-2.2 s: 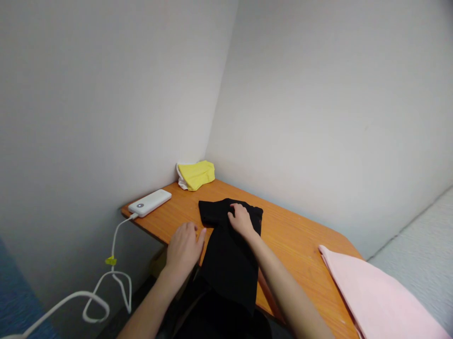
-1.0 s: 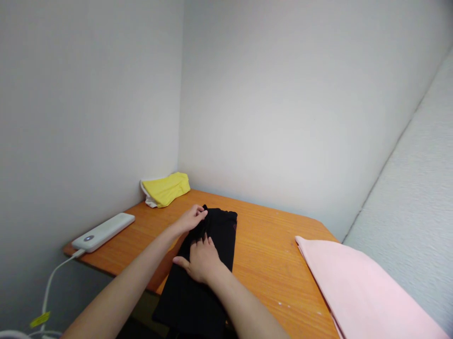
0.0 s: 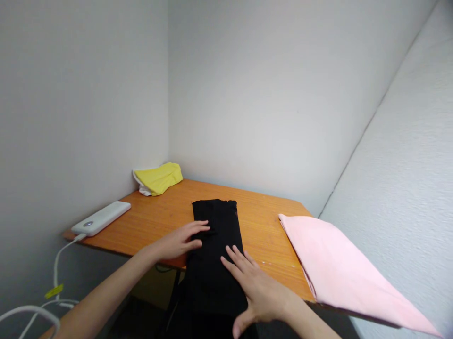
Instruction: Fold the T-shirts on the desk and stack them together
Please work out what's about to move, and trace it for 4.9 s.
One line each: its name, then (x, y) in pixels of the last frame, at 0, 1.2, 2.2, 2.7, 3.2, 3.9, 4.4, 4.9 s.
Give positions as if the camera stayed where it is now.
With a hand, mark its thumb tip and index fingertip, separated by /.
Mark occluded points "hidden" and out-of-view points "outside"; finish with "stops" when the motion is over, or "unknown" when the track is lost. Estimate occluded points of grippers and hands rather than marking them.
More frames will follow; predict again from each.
black T-shirt: (214, 250) (219, 242) (345, 270) (340, 270) stops
yellow T-shirt: (159, 178) (159, 178) (159, 178) (159, 178) (159, 178) (227, 227) (244, 253) (211, 260)
left hand: (201, 244)/(211, 229) (203, 229)/(194, 238) (295, 266)/(287, 248) (215, 222)/(215, 215) (166, 193)/(161, 191) (227, 284)/(235, 280) (226, 317)/(232, 321) (227, 267)/(221, 278)
right hand: (233, 335)/(221, 258) (237, 240)/(249, 242) (365, 269)/(364, 263) (311, 249)/(314, 235) (314, 258)/(314, 235) (314, 244)/(316, 235) (267, 237)/(271, 239) (228, 270)/(227, 263)

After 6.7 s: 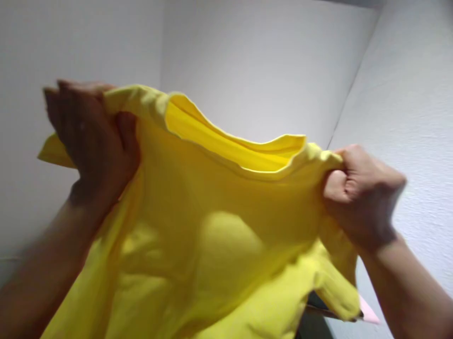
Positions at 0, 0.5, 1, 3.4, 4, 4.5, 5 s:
yellow T-shirt: (212, 240) (220, 242) (193, 244) (182, 251) (181, 254) (182, 240) (184, 242)
left hand: (134, 122)/(112, 96) (139, 170)/(127, 162) (185, 210)/(179, 203) (143, 302)/(139, 305) (131, 282)/(125, 300) (144, 240)/(138, 248) (179, 195)/(175, 193)
right hand: (337, 167)/(325, 165) (298, 199)/(301, 190) (226, 223)/(232, 215) (182, 184)/(181, 184) (185, 209)/(192, 201) unknown

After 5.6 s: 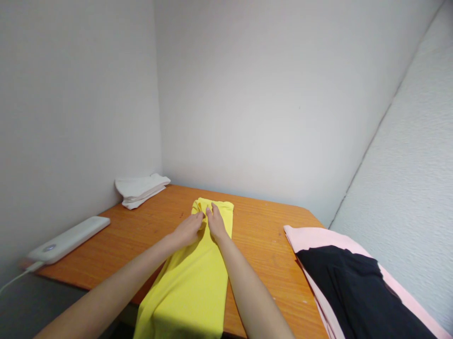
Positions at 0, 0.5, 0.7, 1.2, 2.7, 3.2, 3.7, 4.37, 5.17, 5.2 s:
yellow T-shirt: (196, 271) (196, 273) (197, 274) (198, 276) (205, 330) (211, 260) (208, 255) (316, 241) (374, 295) (374, 295)
left hand: (199, 229)/(204, 223) (196, 236)/(209, 224) (195, 236)/(208, 226) (196, 237)/(209, 223) outside (123, 267)/(164, 262) (184, 246)/(175, 257) (309, 222)/(295, 216) (196, 228)/(196, 222) (189, 224)/(189, 218)
right hand: (209, 209)/(212, 202) (200, 215)/(204, 211) (204, 214)/(211, 203) (198, 216)/(200, 210) outside (264, 263)/(229, 267) (226, 266)/(244, 266) (411, 277)/(383, 232) (372, 271)/(359, 243) (382, 274)/(365, 246)

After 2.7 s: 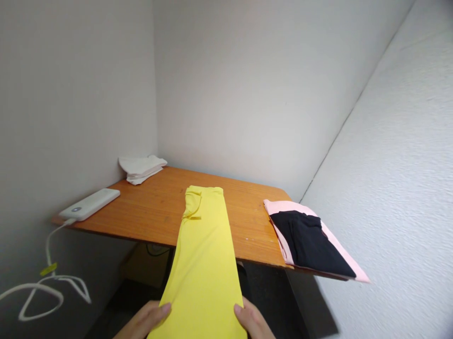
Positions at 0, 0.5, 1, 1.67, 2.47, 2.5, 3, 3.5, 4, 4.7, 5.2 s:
yellow T-shirt: (204, 264) (208, 220) (203, 221) (284, 208) (315, 240) stops
white T-shirt: (142, 169) (142, 169) (142, 169) (142, 169) (142, 169) (142, 169) (145, 167) (197, 199) (211, 241) (225, 248) (229, 266)
left hand: (165, 300)/(171, 316) (163, 207)/(184, 209) (189, 209)/(182, 217) (277, 186)/(270, 184) (197, 198)/(197, 194) (191, 195)/(191, 191) (145, 173)/(138, 171) (206, 217)/(210, 220) (205, 240)/(199, 245) (198, 206)/(206, 194) (221, 242)/(226, 243)
right hand: (239, 307)/(219, 300) (248, 207)/(226, 212) (221, 221)/(233, 223) (322, 210)/(316, 191) (313, 220)/(310, 206) (318, 221)/(313, 208) unknown

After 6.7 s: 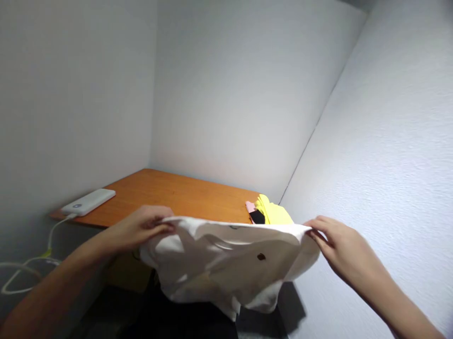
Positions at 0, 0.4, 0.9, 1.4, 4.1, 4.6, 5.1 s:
white T-shirt: (230, 262) (238, 241) (213, 217) (199, 204) (177, 222) (180, 232) (191, 223)
left hand: (178, 226)/(172, 233) (166, 187)/(173, 189) unknown
right hand: (308, 230)/(301, 231) (337, 199)/(325, 203) unknown

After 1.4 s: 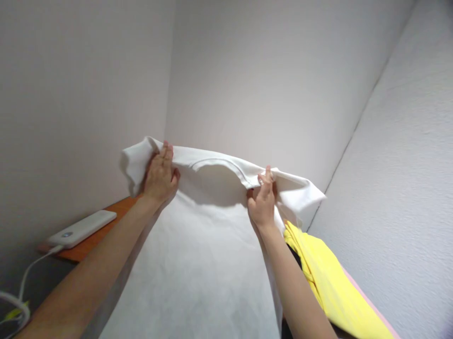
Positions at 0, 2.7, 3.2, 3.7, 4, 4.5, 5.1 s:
white T-shirt: (209, 245) (180, 261) (185, 271) (198, 262) (196, 266) (196, 263) (196, 259)
left hand: (178, 172)/(172, 150) (131, 277)/(129, 279) unknown
right hand: (253, 194)/(260, 180) (194, 186)/(194, 187) (192, 196)/(192, 191) (209, 218)/(213, 211) (207, 218)/(211, 210) (207, 217)/(211, 210) (210, 211)/(215, 207)

